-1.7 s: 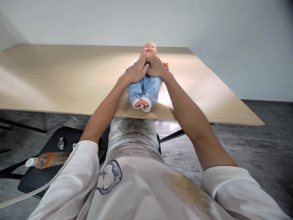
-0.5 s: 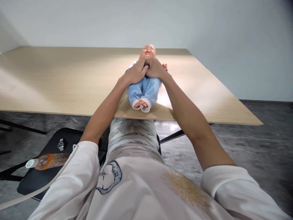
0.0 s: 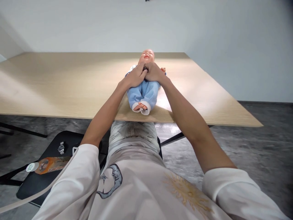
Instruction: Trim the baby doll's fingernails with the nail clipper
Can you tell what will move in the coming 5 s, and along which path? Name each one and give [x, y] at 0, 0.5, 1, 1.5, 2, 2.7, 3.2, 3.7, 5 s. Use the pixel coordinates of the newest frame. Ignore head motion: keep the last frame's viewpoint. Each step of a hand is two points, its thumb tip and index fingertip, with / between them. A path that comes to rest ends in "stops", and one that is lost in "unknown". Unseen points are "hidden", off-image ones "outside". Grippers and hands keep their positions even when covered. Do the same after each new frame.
left hand: [150, 68]/[146, 72] [150, 67]/[146, 71] [150, 67]/[149, 71] [152, 67]/[152, 68] [149, 69]/[154, 68] [149, 67]/[154, 72] [151, 69]/[155, 63] [150, 67]/[154, 67] [148, 70]/[154, 68]

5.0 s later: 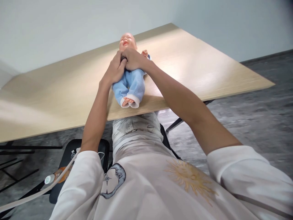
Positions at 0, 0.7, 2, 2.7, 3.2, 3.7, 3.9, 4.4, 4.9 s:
left hand: [127, 60]/[135, 55] [129, 57]/[136, 56] [127, 60]/[131, 55] [127, 60]/[130, 57] [127, 61]/[130, 57] [127, 60]/[130, 57] [128, 60]/[131, 57] [129, 60]/[130, 59] [127, 57]/[128, 61]
right hand: [128, 66]/[125, 63] [122, 70]/[123, 66] [125, 68]/[125, 66] [128, 66]/[124, 66] [128, 67]/[124, 67] [127, 68]/[125, 67] [126, 68]/[125, 66] [124, 69]/[125, 66] [128, 68]/[126, 66]

